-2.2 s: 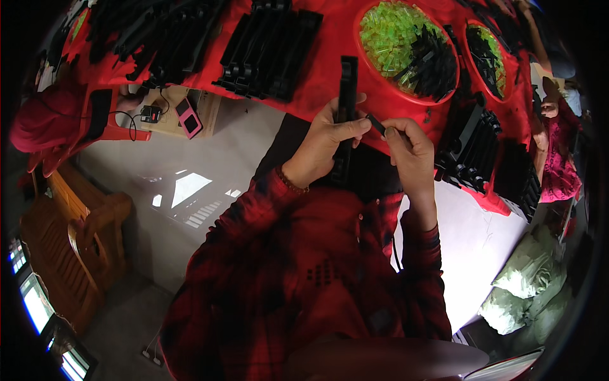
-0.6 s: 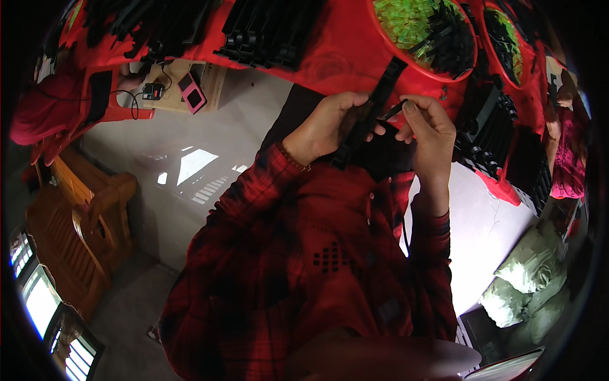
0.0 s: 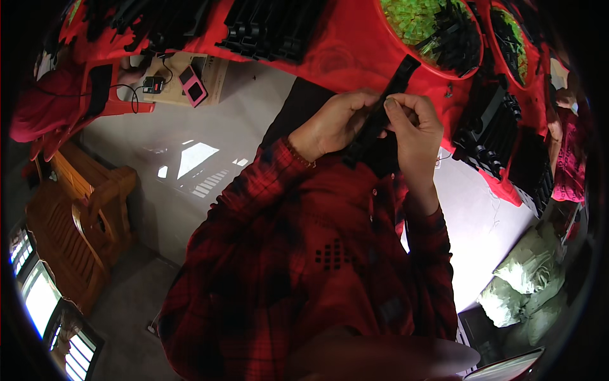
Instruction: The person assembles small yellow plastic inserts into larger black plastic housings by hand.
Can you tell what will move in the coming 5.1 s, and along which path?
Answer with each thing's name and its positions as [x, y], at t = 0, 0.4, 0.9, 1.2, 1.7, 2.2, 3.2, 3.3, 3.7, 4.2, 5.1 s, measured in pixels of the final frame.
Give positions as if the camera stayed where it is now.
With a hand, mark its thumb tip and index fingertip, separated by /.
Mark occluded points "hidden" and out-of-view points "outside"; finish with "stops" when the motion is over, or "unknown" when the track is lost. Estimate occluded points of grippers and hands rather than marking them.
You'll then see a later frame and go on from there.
left hand: [371, 94]/[389, 101] [374, 97]/[387, 103] [383, 121]/[390, 107] [366, 128]/[377, 112] [377, 111]/[373, 122] [376, 113]/[375, 121] [380, 112]/[379, 114] [380, 111]/[379, 114] [380, 108]/[378, 115] [382, 113]/[377, 120] [384, 129]/[388, 122]
right hand: [390, 101]/[391, 101] [388, 106]/[393, 105] [388, 104]/[391, 104] [377, 102]/[382, 102] [382, 105]/[384, 103] [390, 109]/[390, 97] [394, 103]/[407, 87] [392, 103]/[405, 86] [388, 106]/[401, 87] [386, 116]/[403, 100] [396, 115]/[415, 100]

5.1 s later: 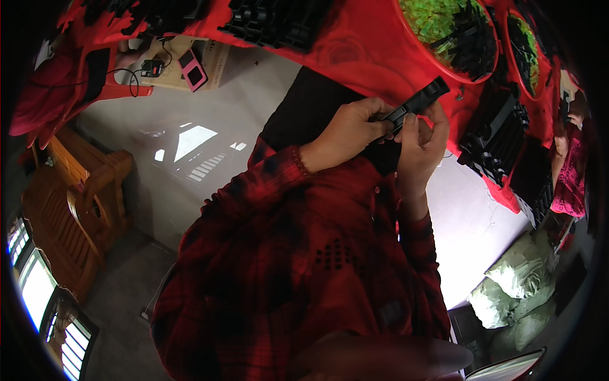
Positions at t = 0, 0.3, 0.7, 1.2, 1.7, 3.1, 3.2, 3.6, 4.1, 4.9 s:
long black plastic housing: [397, 116] [393, 124] [400, 109] [388, 69] [391, 83] [406, 100] [407, 102] [406, 103] [405, 111] [393, 105]
left hand: [391, 127]/[395, 120] [385, 129]/[394, 122] [349, 56]/[386, 76] [395, 86]/[401, 74] [387, 89]/[387, 75] [405, 104]/[402, 108] [401, 108]/[403, 107] [396, 107]/[389, 107] [402, 112]/[397, 109] [381, 113]/[390, 101]
right hand: [405, 114]/[426, 100] [430, 107]/[440, 99] [453, 114]/[443, 104] [406, 119]/[405, 110] [414, 108]/[406, 99] [448, 91]/[453, 68] [458, 91]/[459, 69] [457, 99]/[461, 76] [445, 109]/[459, 92] [443, 99]/[444, 85]

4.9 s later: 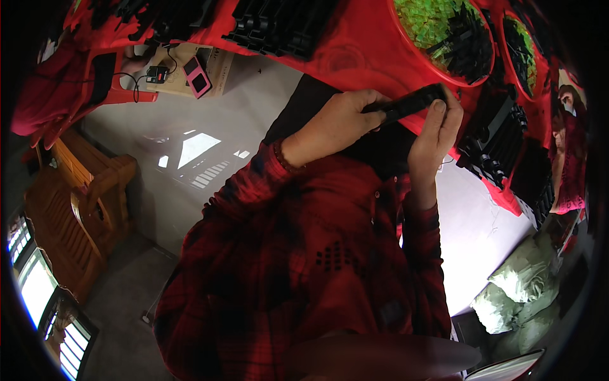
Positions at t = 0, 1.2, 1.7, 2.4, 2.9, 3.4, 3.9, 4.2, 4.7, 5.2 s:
long black plastic housing: [392, 110] [362, 81] [379, 83] [377, 82] [377, 83] [377, 84] [376, 83] [358, 82] [375, 76] [381, 81]
small yellow plastic insert: hidden hidden hidden [397, 75] [392, 83] [393, 84] [403, 81] [411, 97] [414, 99] [448, 101]
left hand: [380, 118]/[389, 106] [356, 97]/[363, 68] [368, 93]/[378, 71] [372, 100]/[373, 66] [369, 96]/[371, 74] [369, 96]/[370, 76] [367, 96]/[370, 75] [354, 96]/[359, 66] [380, 101]/[392, 70] [375, 92]/[389, 71]
right hand: [440, 102]/[441, 88] [437, 75]/[439, 70] [419, 38]/[428, 27] [406, 81]/[408, 75] [402, 86]/[402, 80] [401, 88]/[399, 82] [410, 87]/[411, 80] [418, 99]/[415, 92] [423, 100]/[419, 94] [455, 105]/[454, 98]

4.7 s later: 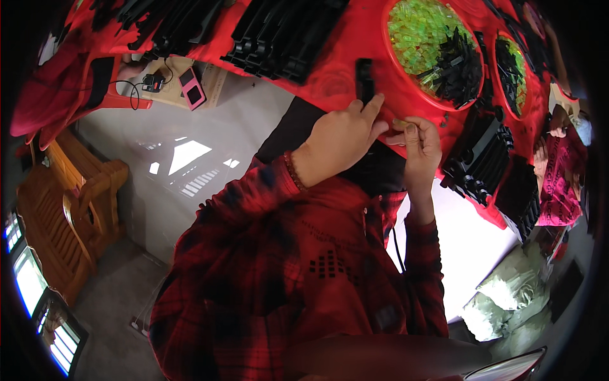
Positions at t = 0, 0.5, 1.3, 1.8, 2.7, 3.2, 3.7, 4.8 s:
small yellow plastic insert: [402, 124] [434, 126] [393, 116] stops
right hand: [410, 125]/[407, 118] [441, 129]/[440, 122] [399, 119]/[406, 114] stops

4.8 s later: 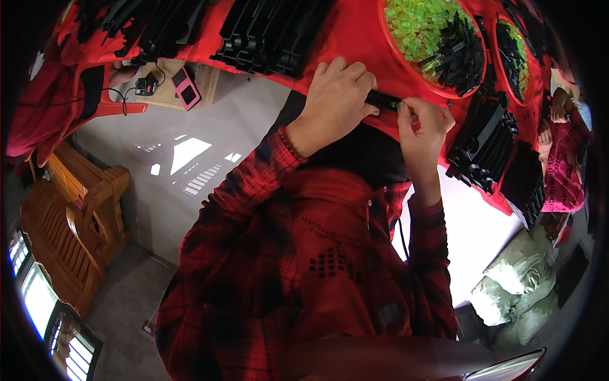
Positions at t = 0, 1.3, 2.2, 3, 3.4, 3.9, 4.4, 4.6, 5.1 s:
long black plastic housing: [372, 97] [371, 106] [387, 148] [385, 130] [386, 128] [383, 129] [383, 128] [380, 127] [385, 132]
left hand: [372, 109]/[370, 89] [360, 116]/[363, 98] [372, 132]/[388, 144] [362, 120]/[386, 132] [365, 123]/[386, 131] [369, 130]/[382, 130] [368, 128]/[377, 131] [364, 125]/[376, 126] [367, 131]/[380, 134]
right hand: [401, 107]/[405, 104] [428, 47]/[431, 46] [442, 100]/[443, 89] [417, 144]/[424, 129] [404, 148]/[412, 133] [382, 149]/[400, 118] [379, 149]/[395, 120] [378, 147]/[395, 120] [381, 149]/[402, 124]

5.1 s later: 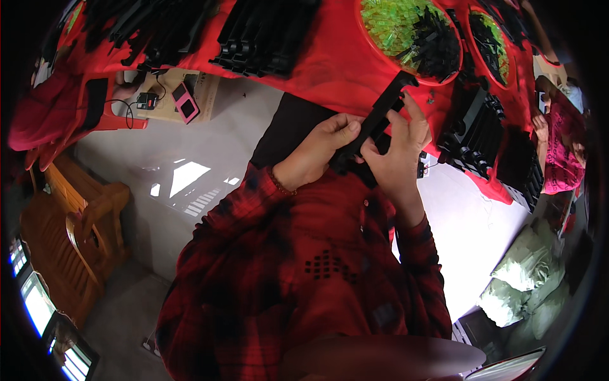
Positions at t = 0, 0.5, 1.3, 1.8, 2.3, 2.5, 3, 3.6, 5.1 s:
long black plastic housing: [373, 122] [376, 142] [364, 94] [373, 110] [358, 114] [350, 114] [347, 114] [347, 112] [351, 110]
small yellow plastic insert: hidden hidden hidden hidden hidden hidden hidden [381, 78] [366, 98]
left hand: [356, 122]/[369, 125] [369, 131]/[389, 106] [342, 97]/[363, 93] [347, 102]/[375, 112] [342, 106]/[362, 116] [351, 117]/[351, 118] [352, 120]/[338, 109] [354, 117]/[339, 109] [348, 114]/[337, 105]
right hand: [371, 139]/[387, 112] [373, 140]/[374, 119] [400, 134]/[394, 130] [400, 136]/[409, 125] [411, 100]/[415, 90] [406, 54]/[409, 46] [388, 34]/[401, 34] [389, 69]/[388, 65] [369, 98]/[368, 93]

